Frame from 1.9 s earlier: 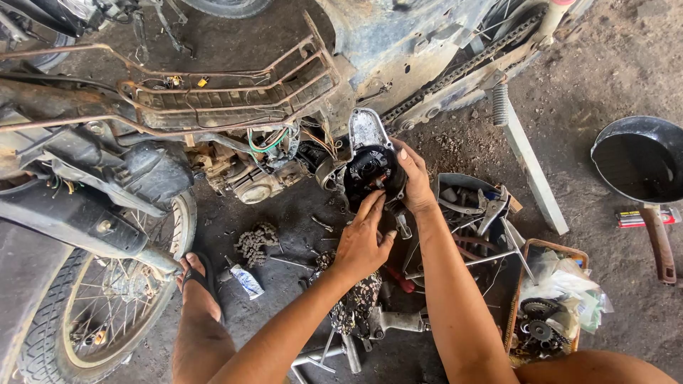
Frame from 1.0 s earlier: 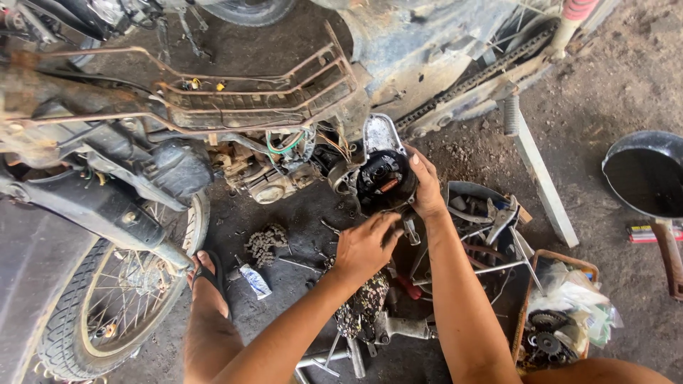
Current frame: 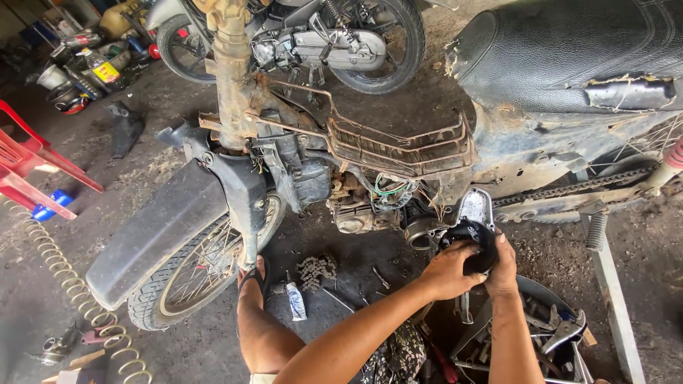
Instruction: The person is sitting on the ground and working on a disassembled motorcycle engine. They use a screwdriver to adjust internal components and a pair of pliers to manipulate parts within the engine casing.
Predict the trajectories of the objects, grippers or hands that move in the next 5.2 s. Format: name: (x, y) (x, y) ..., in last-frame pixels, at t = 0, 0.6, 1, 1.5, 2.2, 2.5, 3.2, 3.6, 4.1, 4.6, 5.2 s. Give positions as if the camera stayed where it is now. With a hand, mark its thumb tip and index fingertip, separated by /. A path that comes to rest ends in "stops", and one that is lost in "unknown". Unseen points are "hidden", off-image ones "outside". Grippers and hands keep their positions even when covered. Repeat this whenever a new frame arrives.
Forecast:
left hand: (484, 279)/(477, 246) (466, 265)/(468, 255) (462, 255)/(462, 252) (447, 313)/(452, 317) (451, 270)/(446, 267) (463, 259)/(463, 249) (470, 252)/(462, 252) (463, 261)/(462, 244) (424, 281)/(416, 271) (424, 309)/(418, 297) (425, 315)/(419, 303)
right hand: (502, 235)/(484, 223) (500, 235)/(482, 224) (500, 234)/(482, 222) (503, 232)/(487, 220) (517, 241)/(487, 221) (515, 238)/(486, 220) (499, 236)/(483, 220) (507, 235)/(485, 219) (505, 241)/(483, 217) (501, 230)/(481, 220) (508, 218)/(475, 216)

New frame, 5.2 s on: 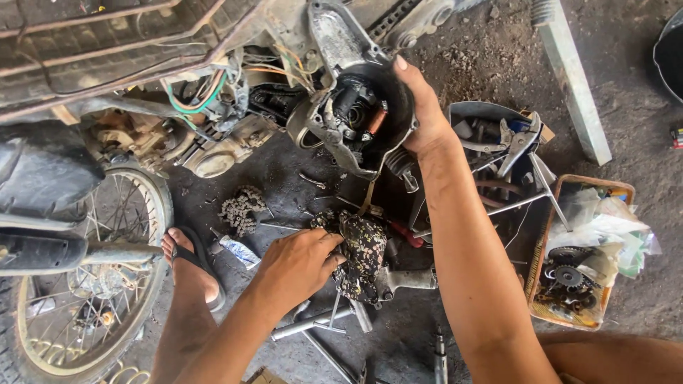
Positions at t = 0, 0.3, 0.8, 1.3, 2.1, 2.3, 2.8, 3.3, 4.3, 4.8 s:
left hand: (344, 259)/(336, 239) (344, 250)/(337, 232) (342, 228)/(335, 212) (337, 224)/(330, 206) (373, 215)/(353, 161) (403, 221)/(356, 155) (401, 209)/(350, 146) (370, 162)/(365, 143) (374, 141)/(363, 134) (378, 135)/(366, 130)
right hand: (401, 57)/(358, 72) (404, 55)/(355, 76) (403, 60)/(355, 81) (402, 80)/(363, 68) (406, 90)/(367, 65) (405, 93)/(367, 66) (407, 94)/(369, 69) (406, 95)/(368, 68) stops

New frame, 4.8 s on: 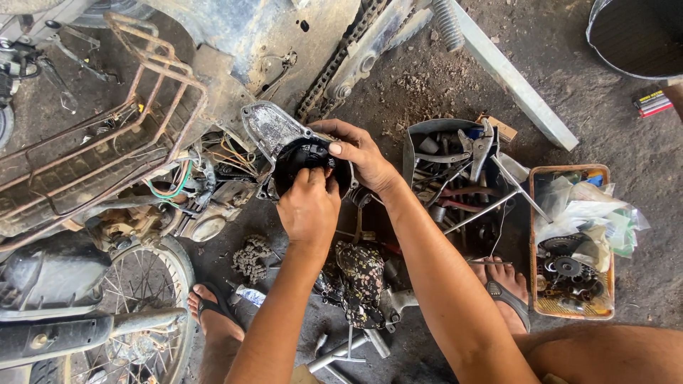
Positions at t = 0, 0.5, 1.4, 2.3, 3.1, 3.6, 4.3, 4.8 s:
dark floral rag: (354, 281) (354, 281) (354, 281) (345, 315) (204, 309) (257, 307) (256, 313) (247, 310)
left hand: (334, 175)/(322, 174) (331, 187)/(321, 173) (263, 246)/(257, 239) (339, 309)/(331, 307) (202, 316)/(233, 267) (260, 321)/(213, 277) (256, 300)/(252, 265) (244, 290)/(246, 276)
right hand: (332, 147)/(312, 128) (332, 150)/(310, 130) (344, 130)/(310, 121) (428, 95)/(409, 89) (219, 272)/(234, 255) (260, 230)/(281, 231) (272, 247)/(261, 257) (269, 265)/(271, 258)

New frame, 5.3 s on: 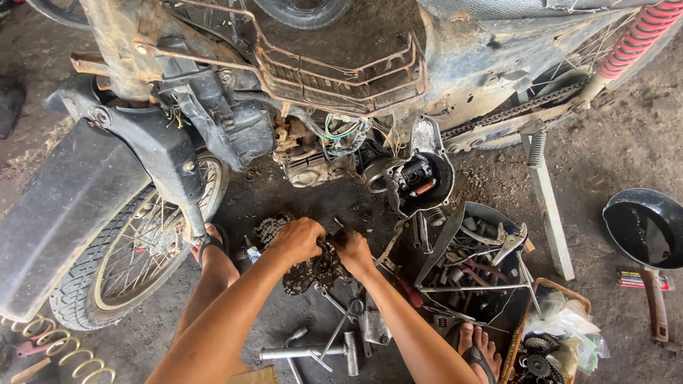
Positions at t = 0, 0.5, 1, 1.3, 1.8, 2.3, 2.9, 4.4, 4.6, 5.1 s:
dark floral rag: (314, 266) (306, 260) (296, 268) (295, 274) (275, 284) (274, 292) (292, 281) stops
red-handled screwdriver: (398, 278) (398, 278) (398, 278) (398, 278) (398, 278) (398, 278) (398, 278) (398, 278) (388, 264) (391, 266)
left hand: (317, 252)/(320, 237) (307, 235)/(311, 234) (303, 242)/(306, 241) (302, 244)/(304, 243) (293, 243)/(298, 241) (303, 246)/(303, 236) (373, 194)/(375, 164) (404, 206)/(389, 181) (387, 223)/(375, 199) (351, 244)/(351, 222)
right hand: (331, 241)/(337, 234) (322, 244)/(324, 242) (309, 253)/(313, 246) (311, 265)/(311, 259) (266, 324)/(268, 309) (305, 260)/(303, 273) (454, 169)/(452, 163) (417, 230)/(415, 237) (394, 268)/(400, 266) (403, 285)/(401, 271)

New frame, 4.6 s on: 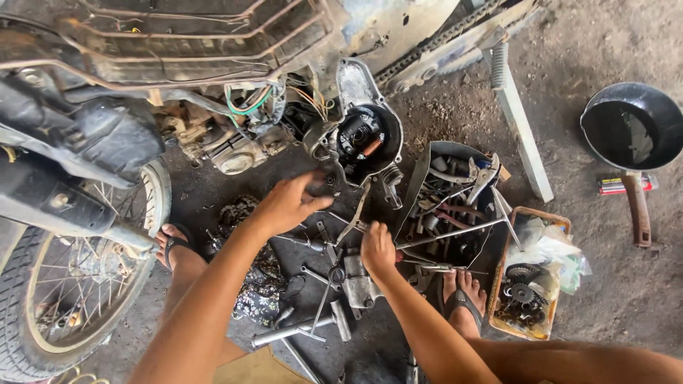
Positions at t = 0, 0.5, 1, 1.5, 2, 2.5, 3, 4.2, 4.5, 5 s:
metal engine side cover with stator coils: (363, 130) (363, 130) (363, 130) (363, 130) (363, 130) (365, 144) (371, 142) stops
red-handled screwdriver: (360, 228) (364, 228) (348, 244) (347, 246) (423, 225) (431, 183) (412, 186) stops
left hand: (331, 202)/(317, 172) (297, 233)/(296, 205) (298, 234)/(291, 222) (269, 171)/(323, 194) (286, 42)/(345, 67) (314, 176)/(314, 159) (379, 175)/(328, 154) (385, 173)/(337, 151) stops
right hand: (365, 233)/(371, 229) (379, 245)/(376, 231) (358, 264)/(367, 253) (374, 264)/(373, 242) (453, 254)/(431, 209) (459, 210)/(446, 181) (438, 211)/(429, 186) (433, 211)/(429, 191) (429, 210)/(423, 191) (427, 208)/(423, 189)

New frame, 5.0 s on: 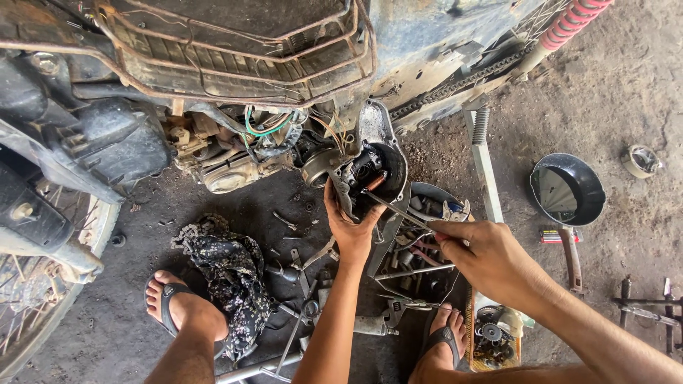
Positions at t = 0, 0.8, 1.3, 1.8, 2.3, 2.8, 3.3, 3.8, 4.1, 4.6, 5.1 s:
red-handled screwdriver: (419, 221) (411, 221) (408, 218) (404, 214) (399, 221) (403, 216) (409, 216) (411, 224) (411, 219) (412, 218) (406, 225)
left hand: (383, 202)/(335, 174) (377, 205)/(338, 175) (375, 206)/(339, 173) (374, 207)/(339, 171) (374, 205)/(329, 171) (371, 222)/(388, 235) (392, 208)/(404, 204) (383, 201)/(395, 198) (377, 196)/(393, 188) (375, 198)/(384, 199) (374, 193)/(385, 183)
right hand: (437, 241)/(428, 222) (426, 243)/(420, 222) (423, 245)/(415, 219) (427, 254)/(412, 220) (415, 250)/(415, 218) (446, 255)/(429, 224) (424, 243)/(443, 218) (430, 250)/(439, 230) (427, 248)/(442, 227) (431, 257)/(429, 217) (429, 245)/(441, 224)

